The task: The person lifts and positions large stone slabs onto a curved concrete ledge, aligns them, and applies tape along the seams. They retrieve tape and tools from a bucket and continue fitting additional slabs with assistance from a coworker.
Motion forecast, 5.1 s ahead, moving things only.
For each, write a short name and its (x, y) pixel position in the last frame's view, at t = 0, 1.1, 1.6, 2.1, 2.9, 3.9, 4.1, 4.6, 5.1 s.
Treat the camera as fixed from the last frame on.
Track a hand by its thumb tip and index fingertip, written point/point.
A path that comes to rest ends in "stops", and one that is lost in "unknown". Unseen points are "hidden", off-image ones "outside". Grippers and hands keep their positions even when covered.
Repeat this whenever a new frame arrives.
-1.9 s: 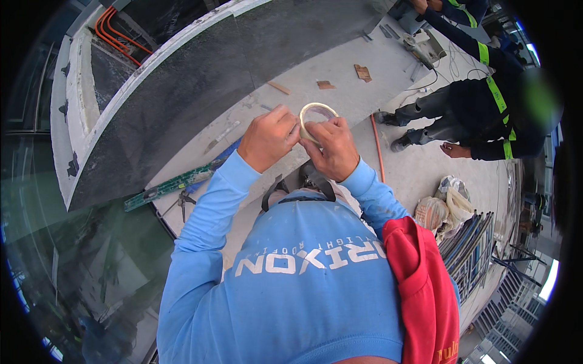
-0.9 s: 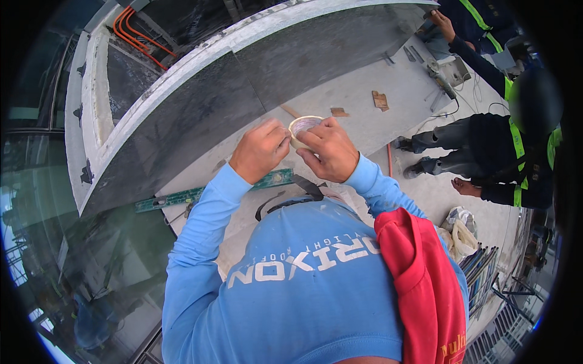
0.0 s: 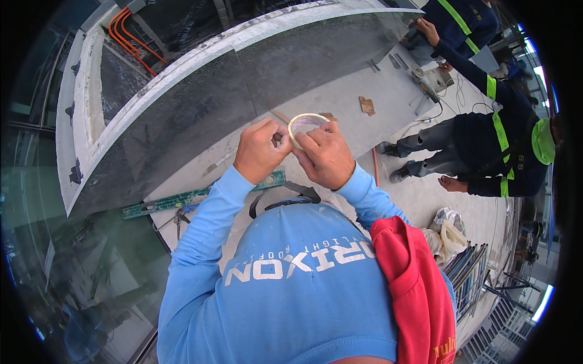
roll of masking tape: (309, 132) (288, 135) (251, 76) (244, 66) (245, 68) (262, 97) (264, 111) (276, 146) (270, 131)
left hand: (284, 137)/(282, 133) (280, 131)/(276, 129) (243, 59)/(239, 58) (235, 46)/(229, 46) (235, 47)/(227, 46) (248, 53)/(234, 54) stops
right hand: (297, 154)/(297, 139) (306, 138)/(293, 123) (249, 78)/(251, 88) (245, 62)/(245, 78) (244, 60)/(245, 79) (263, 100)/(263, 109) (264, 109)/(263, 118) (276, 141)/(279, 149) (263, 116)/(274, 128)

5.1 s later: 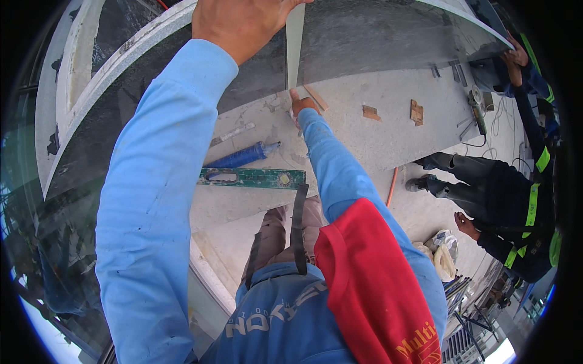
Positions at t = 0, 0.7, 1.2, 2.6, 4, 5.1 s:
left hand: outside outside outside (267, 87)/(293, 74) (272, 98)/(289, 88) (277, 107)/(269, 105)
right hand: (292, 90)/(301, 106) (289, 84)/(301, 101) (289, 85)/(300, 99) (286, 84)/(295, 101) (287, 95)/(290, 107) (292, 101)/(287, 105)

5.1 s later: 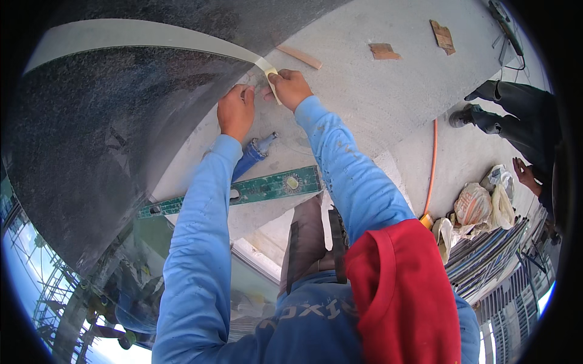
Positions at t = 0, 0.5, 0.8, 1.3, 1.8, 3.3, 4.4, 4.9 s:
silver utility knife: (214, 146) (214, 146) (214, 146) (221, 137) (243, 109) (254, 83) (255, 87) (255, 89)
left hand: (255, 89)/(247, 90) (264, 61)/(262, 79) (260, 73)/(254, 82) (226, 142)/(217, 140) (249, 89)/(257, 95) (256, 66)/(260, 72) (257, 68)/(264, 81) (258, 72)/(263, 79)
right hand: (269, 75)/(267, 81) (270, 72)/(269, 83) (266, 72)/(265, 79) (265, 74)/(265, 82) (268, 73)/(266, 81) (263, 73)/(267, 92) (267, 81)/(278, 87) (270, 83)/(278, 94)

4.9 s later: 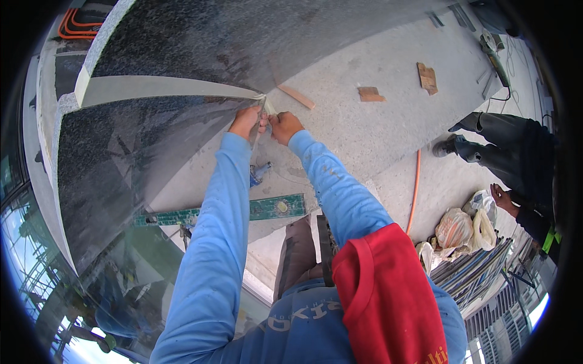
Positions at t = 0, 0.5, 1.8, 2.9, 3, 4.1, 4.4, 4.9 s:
roll of masking tape: (271, 116) (279, 129) (285, 123) (261, 144) stops
silver utility knife: (257, 123) (268, 127) (280, 122) (207, 171) (205, 164) stops
left hand: (260, 106)/(264, 113) (265, 112)/(272, 116) (272, 103)/(278, 106) (220, 144)/(214, 147) (227, 140)/(222, 144) (253, 171)/(253, 172) (254, 177)/(253, 178) (271, 231)/(269, 228)
right hand: (270, 116)/(275, 126) (274, 124)/(278, 140) (281, 112)/(283, 129) (259, 157)/(260, 145) (258, 154)/(261, 141) (259, 99)/(285, 89) (262, 100)/(283, 89) (343, 195)/(353, 190)

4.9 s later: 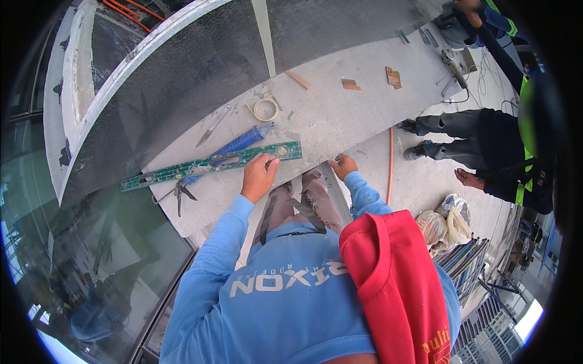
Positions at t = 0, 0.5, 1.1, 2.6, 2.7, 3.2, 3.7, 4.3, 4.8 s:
left hand: (276, 161)/(273, 161) (299, 160)/(296, 157) outside (424, 2)/outside (425, 3)/outside (426, 3)/outside (423, 5)/outside (434, 6)/outside (421, 7)/outside
right hand: (328, 163)/(336, 161) (357, 226)/(357, 228) (428, 139)/(428, 143) (450, 20)/(450, 14) (448, 2)/(450, 1) (455, 5)/(457, 6) (451, 1)/(451, 0) (441, 29)/(437, 24) (407, 47)/(404, 44)

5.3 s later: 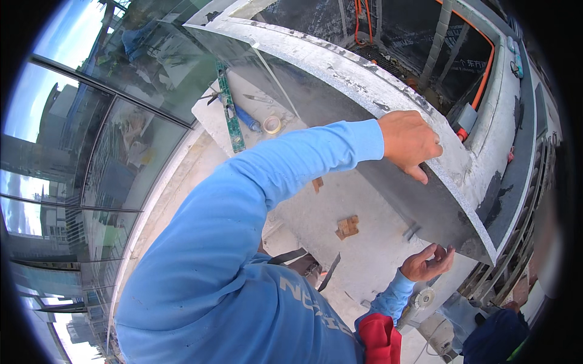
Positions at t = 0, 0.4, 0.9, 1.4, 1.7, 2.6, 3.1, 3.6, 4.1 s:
left hand: (420, 179)/(424, 151) (320, 71)/(325, 52) (272, 52)/(278, 42) (273, 54)/(280, 42) (271, 55)/(276, 43) (288, 46)/(300, 32) (287, 48)/(299, 36) (278, 53)/(287, 42) (276, 52)/(284, 42)
right hand: (435, 244)/(452, 244) (443, 192)/(463, 181) (388, 122)/(439, 134) (401, 135)/(444, 135) (402, 138)/(451, 140) (189, 228)/(184, 230) (182, 238)/(180, 239) (170, 225)/(168, 228) (174, 219)/(174, 223)

